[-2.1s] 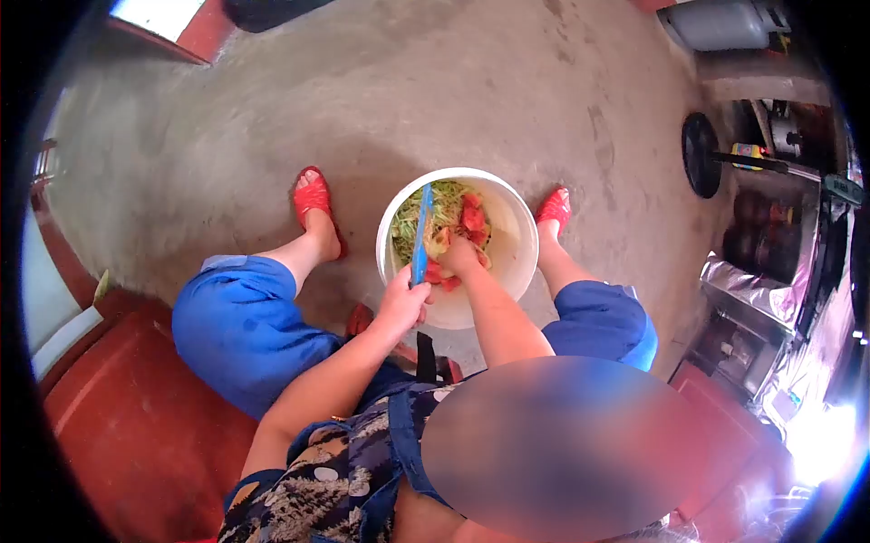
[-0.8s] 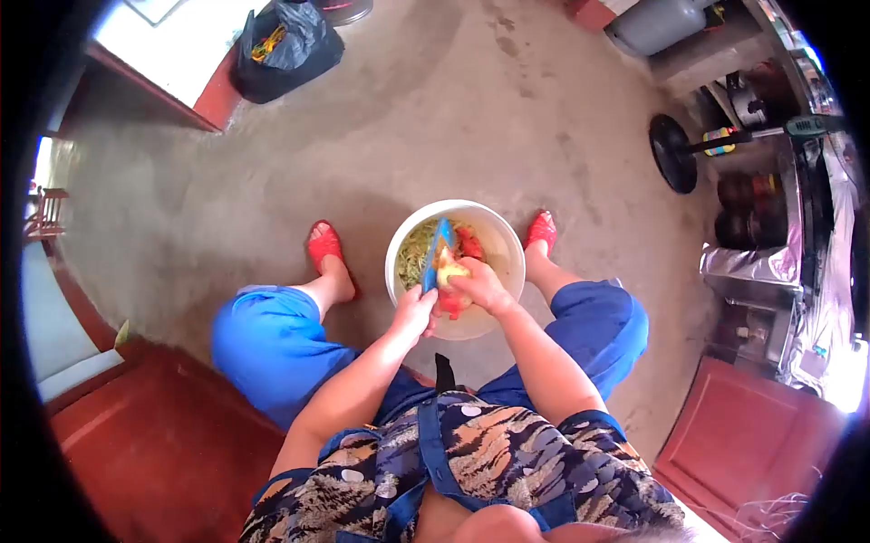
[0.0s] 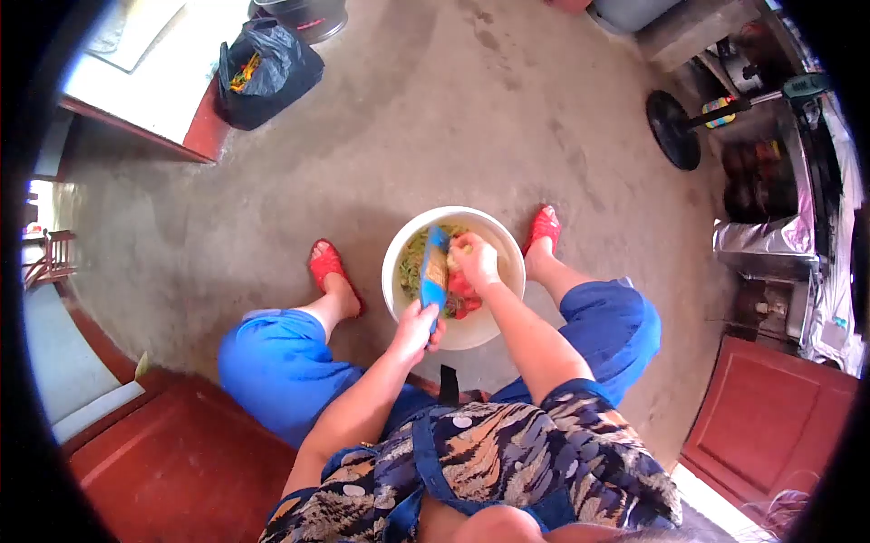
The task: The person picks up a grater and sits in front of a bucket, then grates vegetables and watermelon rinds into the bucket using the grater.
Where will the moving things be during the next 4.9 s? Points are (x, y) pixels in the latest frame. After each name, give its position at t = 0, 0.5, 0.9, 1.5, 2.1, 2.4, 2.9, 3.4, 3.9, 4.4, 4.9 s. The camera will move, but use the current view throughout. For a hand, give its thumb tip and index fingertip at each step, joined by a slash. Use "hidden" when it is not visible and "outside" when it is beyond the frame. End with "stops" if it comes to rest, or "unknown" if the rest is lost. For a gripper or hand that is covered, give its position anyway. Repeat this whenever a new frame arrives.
pale watermelon rind with red flesh: (459, 258) (444, 281) (441, 275) (455, 251) (456, 248) (447, 269) (457, 253) (445, 273) (438, 276) (450, 263) (457, 259)
left hand: (436, 304)/(437, 308) (438, 311)/(439, 311) (438, 308)/(437, 307) (441, 319)/(441, 318) (447, 320)/(444, 319) (443, 316)/(442, 314) (448, 321)/(449, 318) (441, 315)/(440, 314) (441, 312)/(441, 311) (445, 315)/(446, 314) (444, 323)/(444, 320)
right hand: (451, 252)/(455, 247) (440, 275)/(442, 269) (431, 272)/(434, 263) (450, 243)/(457, 241) (451, 242)/(458, 243) (445, 256)/(454, 257) (450, 251)/(460, 252) (441, 259)/(450, 264) (437, 264)/(446, 267) (447, 249)/(454, 255) (451, 248)/(456, 257)

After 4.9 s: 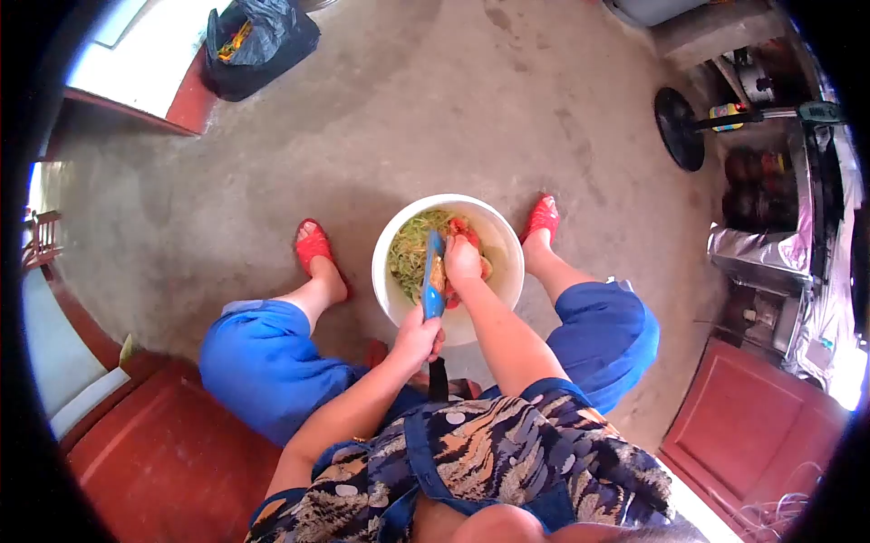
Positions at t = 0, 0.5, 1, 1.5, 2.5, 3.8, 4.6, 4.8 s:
blue hand grater: (434, 276) (415, 268) (407, 275) (411, 270) (411, 273) (405, 281) (398, 272) (400, 276)
green striped watermelon rind: hidden hidden hidden (441, 224) (432, 234) (433, 265) (430, 288) (435, 247)
left hand: (439, 320)/(438, 317) (422, 316)/(419, 314) (416, 325)/(415, 324) (421, 322)/(420, 322) (422, 323)/(419, 323) (412, 316)/(412, 314) (406, 309)/(408, 305) (401, 315)/(403, 310)
right hand: (448, 237)/(452, 246) (449, 224)/(450, 221) (456, 226)/(462, 219) (449, 239)/(449, 219) (417, 248)/(450, 238) (450, 288)/(448, 241) (452, 309)/(436, 259) (447, 274)/(443, 226)

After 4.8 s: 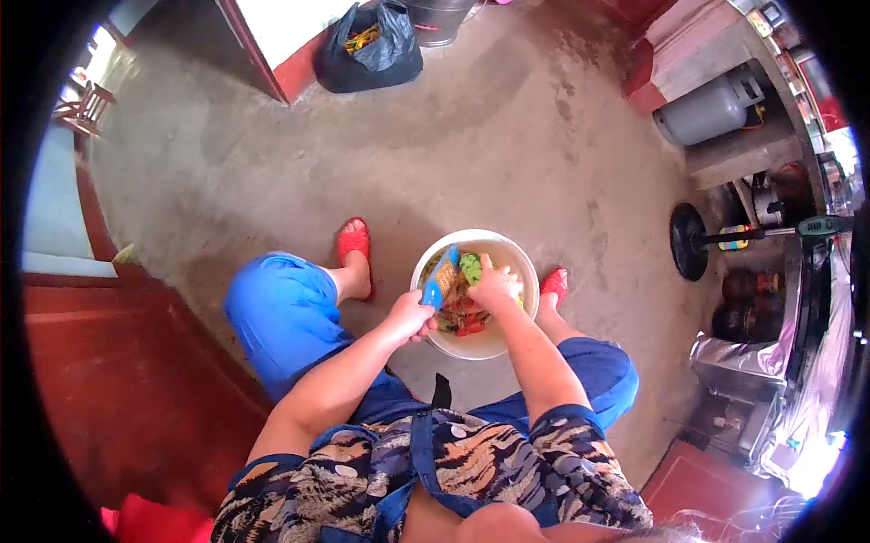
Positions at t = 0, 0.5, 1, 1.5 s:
green striped watermelon rind: (472, 269) (465, 284) (455, 302) (464, 287)
right hand: (474, 294)/(484, 254) (474, 316)/(467, 272) (471, 327)/(467, 278) (476, 312)/(477, 267)

